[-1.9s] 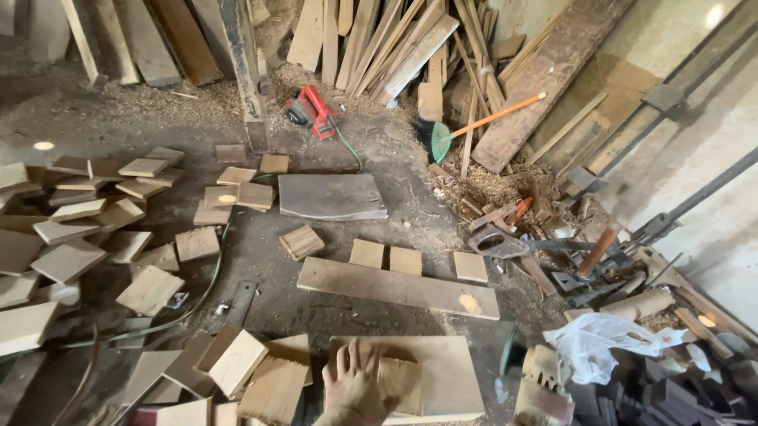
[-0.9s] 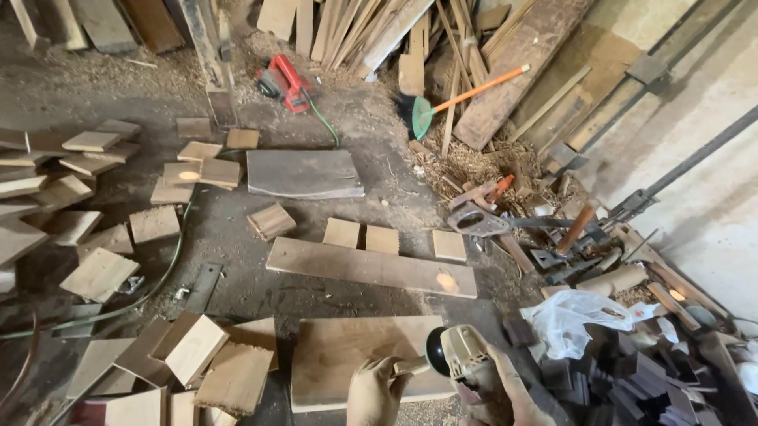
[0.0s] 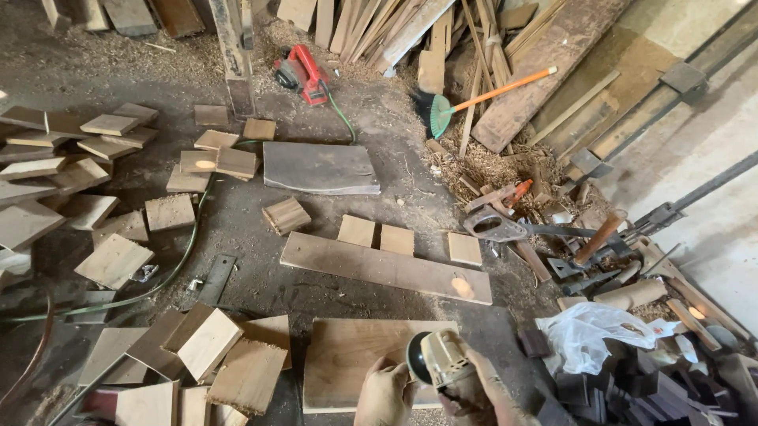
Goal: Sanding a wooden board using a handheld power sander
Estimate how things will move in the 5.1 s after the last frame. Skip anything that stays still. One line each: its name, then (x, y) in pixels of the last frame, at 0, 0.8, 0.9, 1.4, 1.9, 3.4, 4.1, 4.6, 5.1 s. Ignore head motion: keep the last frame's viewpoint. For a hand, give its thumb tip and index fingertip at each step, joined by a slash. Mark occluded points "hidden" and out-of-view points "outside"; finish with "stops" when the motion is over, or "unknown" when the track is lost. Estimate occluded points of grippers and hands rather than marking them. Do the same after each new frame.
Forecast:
angle grinder with sanding disc: (448, 364) (473, 360) (461, 362) (462, 363) (526, 362) (444, 365) (498, 361) (520, 361) (497, 354)
small square wooden block: (410, 374) (421, 371) (417, 371) (417, 373) (429, 368) (406, 381) (426, 375) (424, 361) (429, 365)
left hand: (416, 381)/(417, 381) (418, 380)/(422, 370) (416, 381)/(421, 372) (414, 382)/(421, 375) (415, 383)/(411, 370) (412, 391)/(413, 385) (410, 387)/(422, 376) (410, 376)/(415, 362) (418, 378)/(419, 365)
right hand: (465, 355)/(450, 352) (494, 355)/(478, 341) (482, 351)/(475, 347) (468, 404)/(469, 352) (520, 420)/(547, 350) (457, 418)/(455, 356) (499, 417)/(512, 344) (517, 425)/(548, 353) (496, 417)/(523, 345)

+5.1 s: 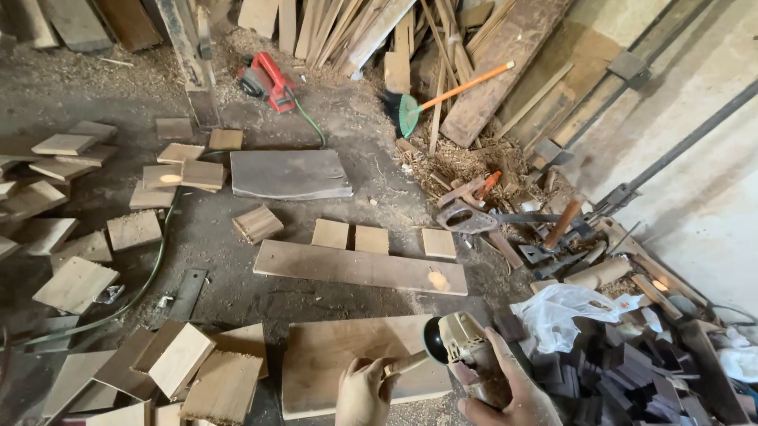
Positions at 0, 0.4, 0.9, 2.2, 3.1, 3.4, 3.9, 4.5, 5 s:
angle grinder with sanding disc: (465, 347) (451, 345) (416, 354) (425, 357) (487, 353) (479, 351) (460, 346) (434, 349) (419, 354)
small square wooden block: (405, 364) (402, 370) (387, 376) (390, 374) (412, 375) (397, 362) (403, 365) (395, 371) (387, 371)
right hand: (468, 407)/(489, 335) (455, 403)/(460, 332) (425, 416)/(431, 345) (430, 419)/(438, 344) (487, 414)/(510, 342) (480, 416)/(504, 343) (460, 404)/(482, 334) (438, 409)/(449, 336) (423, 421)/(430, 336)

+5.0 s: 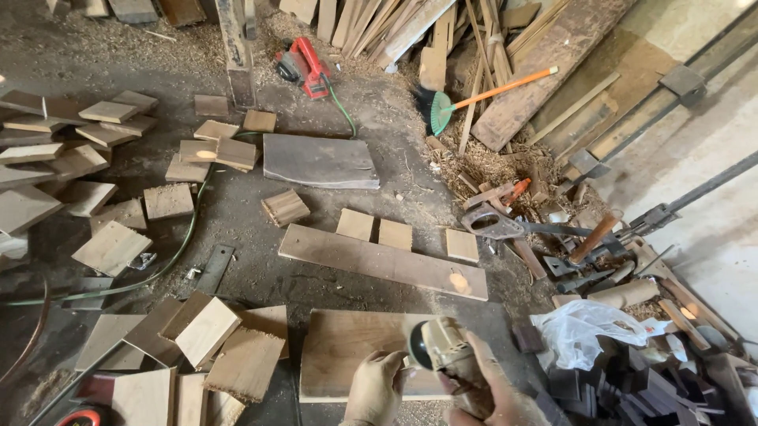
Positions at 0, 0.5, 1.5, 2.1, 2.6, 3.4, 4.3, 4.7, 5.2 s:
angle grinder with sanding disc: (448, 350) (482, 350) (525, 357) (468, 348) (459, 350) (469, 356) (451, 359) (429, 358) (463, 357)
small square wooden block: (410, 363) (422, 361) (423, 354) (423, 361) (421, 367) (424, 366) (420, 363) (413, 364) (422, 361)
left hand: (405, 370)/(408, 359) (407, 371)/(406, 362) (416, 365)/(413, 352) (417, 397)/(415, 378) (422, 406)/(418, 383) (416, 413)/(421, 384) (422, 422)/(410, 385) (422, 416)/(404, 384) (417, 419)/(412, 383)
right hand: (447, 417)/(461, 333) (480, 410)/(502, 340) (518, 414)/(553, 350) (465, 403)/(497, 338) (458, 404)/(472, 332) (463, 407)/(491, 338) (452, 414)/(470, 347) (436, 416)/(450, 343) (461, 408)/(489, 334)

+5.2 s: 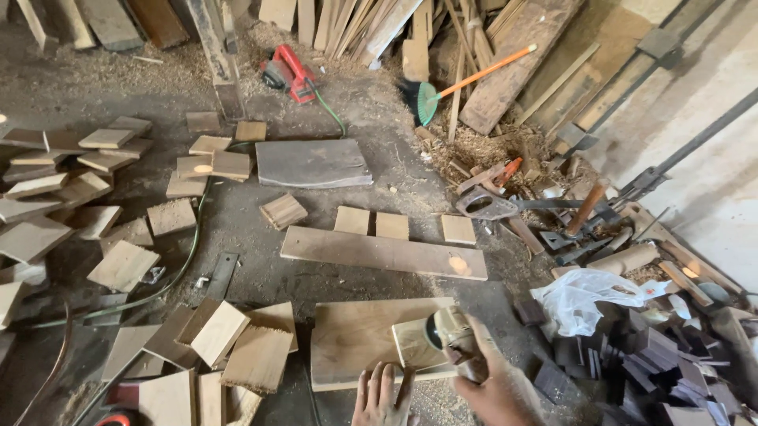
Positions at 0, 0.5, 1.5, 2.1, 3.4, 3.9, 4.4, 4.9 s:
angle grinder with sanding disc: (456, 336) (494, 349) (469, 329) (450, 328) (420, 325) (501, 314) (520, 343) (505, 340)
left hand: (418, 400)/(412, 366) (435, 380)/(410, 338) (411, 383)/(420, 365) (416, 388)/(423, 367) (412, 387)/(417, 368) (433, 401)/(414, 361) (436, 334)/(424, 336) (457, 398)/(410, 367)
right hand: (457, 385)/(479, 312) (491, 398)/(509, 337) (465, 378)/(490, 313) (452, 377)/(474, 313) (425, 372)/(437, 306) (495, 360)/(526, 305) (510, 396)/(547, 338) (498, 390)/(531, 336)

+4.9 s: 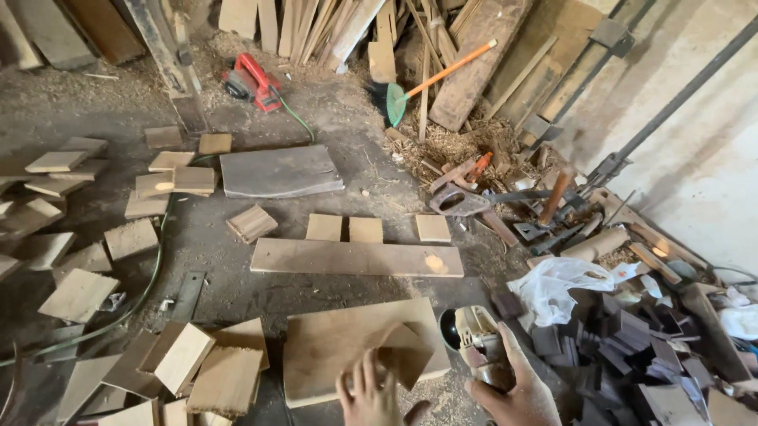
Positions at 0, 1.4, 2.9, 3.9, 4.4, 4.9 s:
angle grinder with sanding disc: (477, 338) (391, 331) (457, 328) (464, 337) (448, 331) (429, 334)
left hand: (435, 401)/(388, 373) (397, 385)/(392, 365) (418, 415)/(396, 363) (418, 388)/(400, 345) (401, 386)/(408, 364) (436, 406)/(408, 363)
right hand: (472, 390)/(503, 332) (399, 381)/(407, 311) (457, 377)/(481, 311) (462, 388)/(484, 324) (449, 380)/(469, 317) (433, 384)/(445, 316)

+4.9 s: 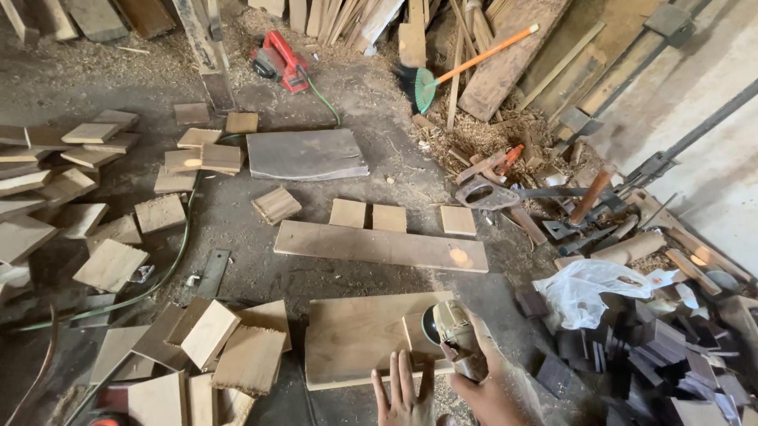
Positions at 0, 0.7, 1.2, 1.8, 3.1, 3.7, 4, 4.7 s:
angle grinder with sanding disc: (455, 331) (435, 324) (435, 322) (455, 315) (542, 341) (543, 339) (518, 338) (509, 326)
rough-edged square wooden block: (250, 359) (250, 359) (250, 359) (250, 359) (250, 359) (250, 359) (250, 359) (409, 314)
left hand: (457, 403)/(430, 359) (447, 408)/(429, 364) (424, 395)/(432, 368) (440, 412)/(431, 360) (433, 364)/(417, 344) (389, 383)/(376, 377) (313, 358)/(258, 345) (399, 323)/(397, 311)
right hand: (457, 382)/(472, 314) (442, 373)/(455, 310) (437, 370)/(456, 295) (460, 362)/(470, 296) (531, 391)/(572, 336) (532, 393)/(566, 326) (511, 391)/(545, 330) (500, 378)/(531, 319)

